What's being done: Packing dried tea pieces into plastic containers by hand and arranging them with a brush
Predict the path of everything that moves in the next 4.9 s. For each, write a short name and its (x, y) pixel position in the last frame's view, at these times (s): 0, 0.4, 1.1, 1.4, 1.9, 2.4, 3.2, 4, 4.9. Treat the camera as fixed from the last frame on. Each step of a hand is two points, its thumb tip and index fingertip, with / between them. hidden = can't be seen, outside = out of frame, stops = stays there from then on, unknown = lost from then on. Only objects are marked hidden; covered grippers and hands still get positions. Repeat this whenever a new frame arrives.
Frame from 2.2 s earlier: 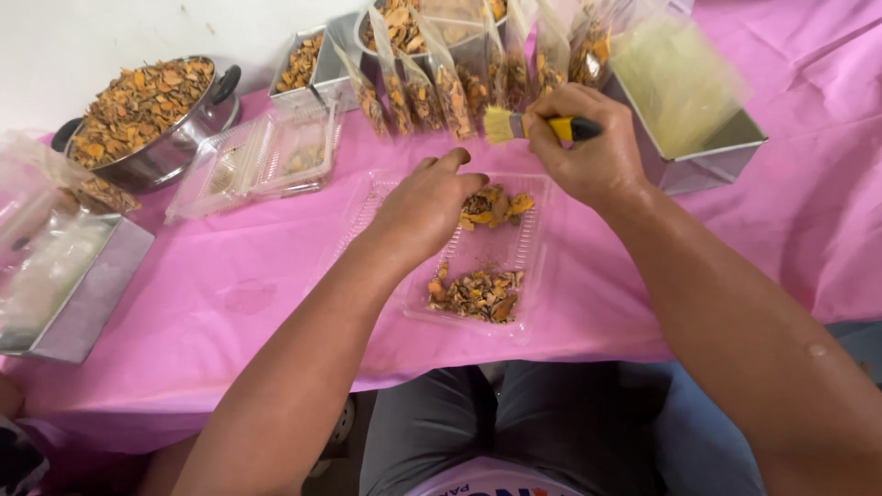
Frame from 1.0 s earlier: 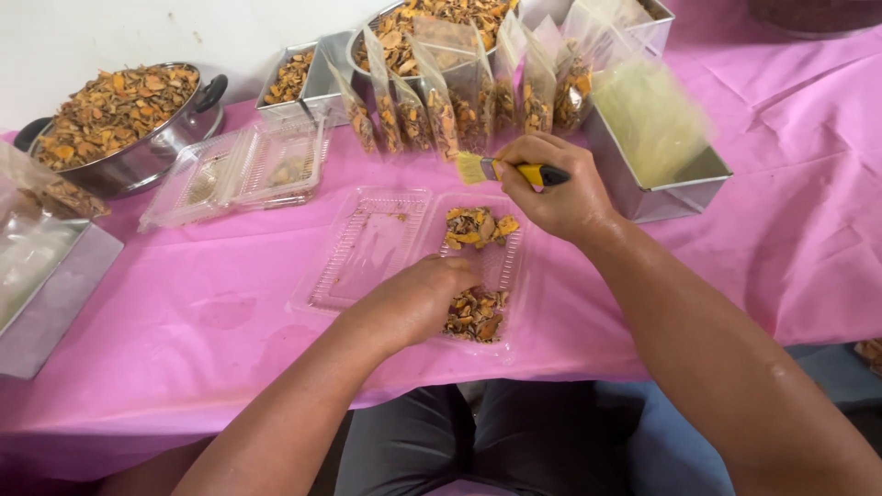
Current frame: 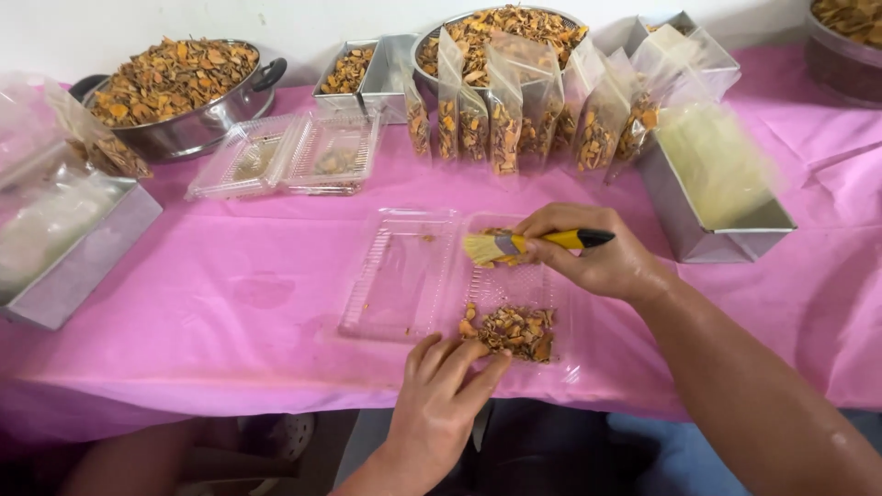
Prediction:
yellow-handled paintbrush: (535, 244) (555, 218) (612, 188) (587, 194) (582, 197) (584, 194) (608, 202) (607, 228) (608, 210)
pinch of dried tea pieces: hidden hidden hidden hidden hidden (526, 307) (506, 265) (492, 262) (490, 257)
left hand: (478, 372)/(501, 357) (490, 361)/(519, 329) (535, 310)/(535, 305) (527, 310)/(532, 317) (517, 317)/(541, 304) (520, 328)/(545, 311) (507, 280)/(503, 255) (497, 277)/(495, 260) (492, 268)/(489, 249)
right hand: (528, 249)/(522, 238) (547, 217)/(538, 211) (601, 170)/(596, 180) (577, 182)/(575, 188) (567, 186)/(566, 196) (571, 180)/(573, 193) (602, 182)/(598, 193) (606, 214)/(602, 217) (611, 197)/(604, 208)

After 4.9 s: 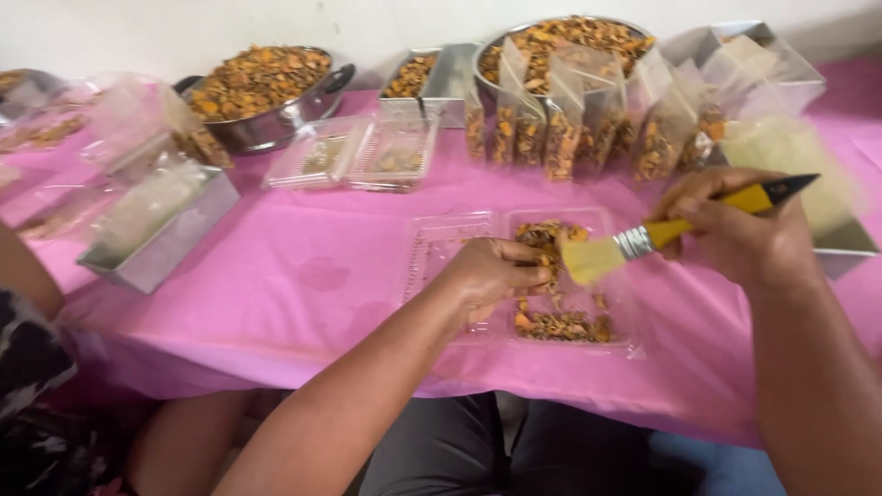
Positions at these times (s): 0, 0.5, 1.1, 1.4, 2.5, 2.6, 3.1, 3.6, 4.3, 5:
yellow-handled paintbrush: (681, 227) (663, 224) (686, 205) (667, 225) (675, 220) (674, 208) (648, 226) (672, 210) (665, 205) (660, 221)
pinch of dried tea pieces: (547, 267) (553, 269) (551, 244) (551, 258) (549, 252) (550, 256) (547, 250) (541, 247) (543, 244) (540, 236)
left hand: (549, 278)/(546, 259) (551, 266)/(552, 250) (546, 252)/(544, 235) (552, 259)/(549, 245) (547, 254)/(542, 239) (547, 256)/(542, 240) (546, 251)/(537, 237) (534, 255)/(532, 236) (535, 252)/(532, 235) (538, 238)/(535, 221)
right hand: (685, 215)/(677, 225) (660, 213)/(657, 221) (686, 192)/(682, 199) (668, 208)/(666, 217) (674, 205)/(671, 212) (676, 194)/(674, 201) (646, 214)/(648, 219) (676, 196)/(677, 207) (670, 194)/(670, 202) (656, 213)/(660, 220)

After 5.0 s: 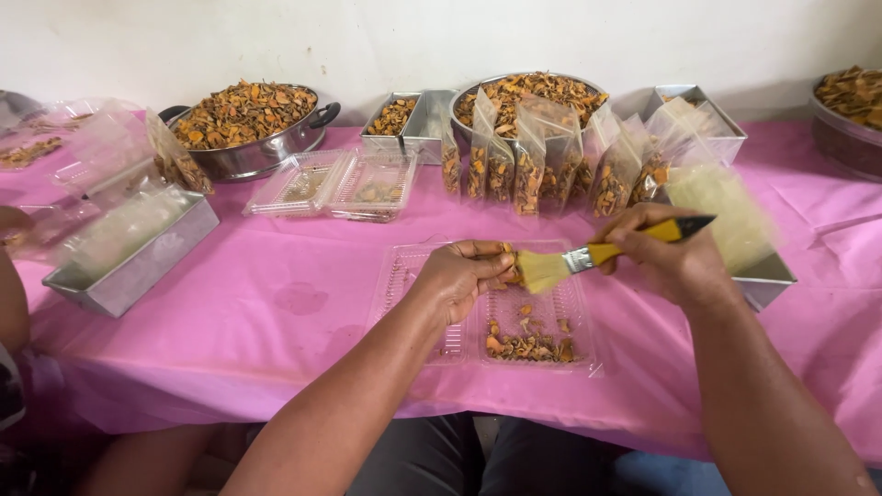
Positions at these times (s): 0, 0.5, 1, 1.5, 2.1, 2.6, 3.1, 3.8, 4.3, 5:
yellow-handled paintbrush: (612, 249) (647, 217) (639, 222) (602, 250) (596, 250) (596, 250) (597, 248) (594, 253) (594, 253) (633, 237)
pinch of dried tea pieces: hidden hidden hidden hidden hidden hidden hidden hidden (533, 351) (528, 318)
left hand: (508, 264)/(505, 249) (511, 255)/(515, 264) (483, 269)/(493, 282) (531, 326)/(531, 343) (547, 340)/(564, 344) (520, 357)/(555, 350) (488, 334)/(504, 339) (479, 332)/(500, 348) (525, 364)/(549, 351) (526, 323)/(538, 313)
right hand: (608, 242)/(612, 248) (645, 201)/(654, 213) (634, 204)/(642, 220) (593, 244)/(593, 249) (593, 243)/(588, 250) (591, 241)/(588, 249) (590, 243)/(586, 250) (589, 246)/(588, 258) (591, 246)/(589, 251) (629, 223)/(628, 228)

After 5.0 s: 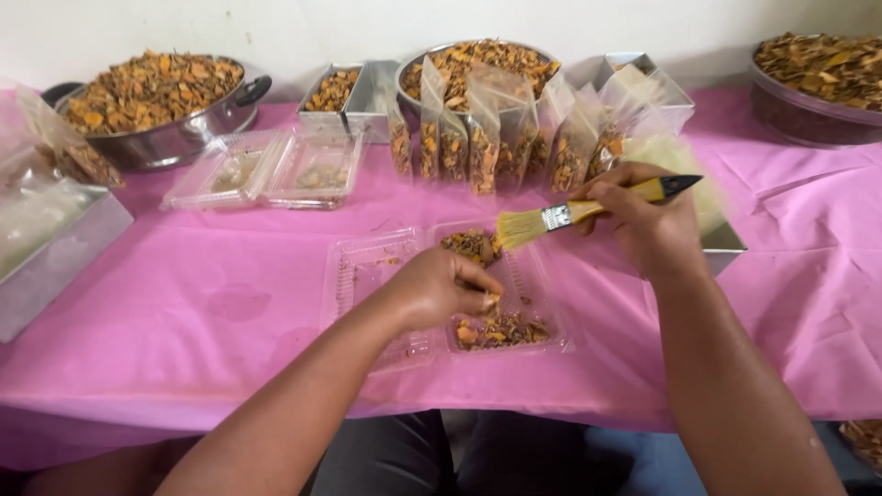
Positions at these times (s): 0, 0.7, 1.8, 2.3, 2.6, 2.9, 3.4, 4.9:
yellow-handled paintbrush: (595, 208) (584, 228) (574, 234) (593, 200) (595, 200) (603, 196) (583, 211) (569, 218)
pinch of dried tea pieces: (492, 300) (478, 266) (478, 275) (472, 261) (471, 237) (497, 235) hidden hidden
left hand: (490, 306)/(501, 295) (478, 267)/(480, 253) (477, 273)/(477, 255) (470, 265)/(471, 250) (471, 233)/(478, 231) (486, 241)/(494, 244) (481, 307)/(503, 309) (473, 340)/(520, 326)
right hand: (591, 193)/(590, 199) (579, 213)/(583, 220) (578, 223)/(577, 226) (589, 185)/(597, 195) (588, 181)/(584, 194) (596, 177)/(596, 194) (570, 194)/(572, 203) (567, 213)/(564, 214)

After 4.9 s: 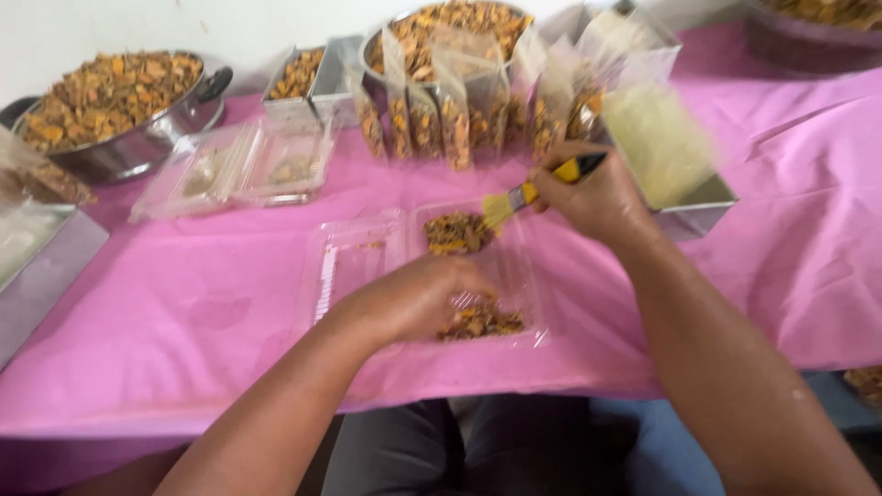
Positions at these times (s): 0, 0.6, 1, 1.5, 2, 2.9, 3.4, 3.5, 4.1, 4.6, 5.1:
yellow-handled paintbrush: (542, 186) (539, 190) (538, 187) (539, 189) (537, 188) (554, 204) (542, 198) (536, 212) (527, 216) (560, 168) (552, 178)
pinch of dried tea pieces: hidden hidden hidden hidden (489, 322) (460, 255) (460, 269) (457, 263) (448, 252) (441, 213) hidden
left hand: (450, 324)/(498, 304) (468, 334)/(495, 315) (481, 336)/(514, 317) (474, 336)/(511, 310) (488, 338)/(509, 324) (457, 257)/(464, 240) (459, 265)/(458, 249) (454, 263)/(455, 242) (445, 253)/(450, 234) (446, 201)/(457, 204) (438, 239)/(448, 245)
right hand: (539, 181)/(536, 182) (535, 180)/(531, 187) (530, 179)/(528, 184) (526, 179)/(524, 187) (526, 181)/(524, 188) (549, 194)/(544, 201) (536, 183)/(538, 191) (528, 201)/(533, 205) (527, 210)/(526, 216) (553, 152)/(554, 165) (539, 162)/(538, 174)

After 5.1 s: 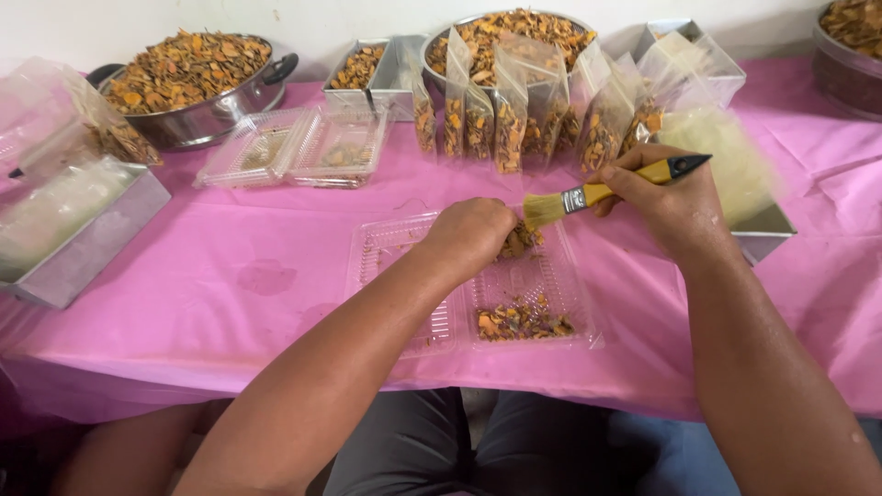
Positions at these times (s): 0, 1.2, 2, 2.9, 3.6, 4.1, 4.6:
yellow-handled paintbrush: (612, 189) (596, 197) (593, 199) (591, 201) (588, 202) (590, 200) (597, 226)
pinch of dried tea pieces: hidden hidden hidden hidden hidden (545, 321) (496, 290)
left hand: (483, 237)/(493, 244) (511, 307)/(533, 309) (534, 342)/(566, 320) (531, 342)/(565, 347) (544, 340)/(548, 331) (532, 328)/(529, 343) (503, 296)/(509, 279)
right hand: (601, 171)/(598, 184) (585, 192)/(581, 199) (583, 190)/(579, 199) (579, 192)/(575, 200) (577, 195)/(573, 200) (575, 187)/(579, 204) (603, 220)/(593, 225)

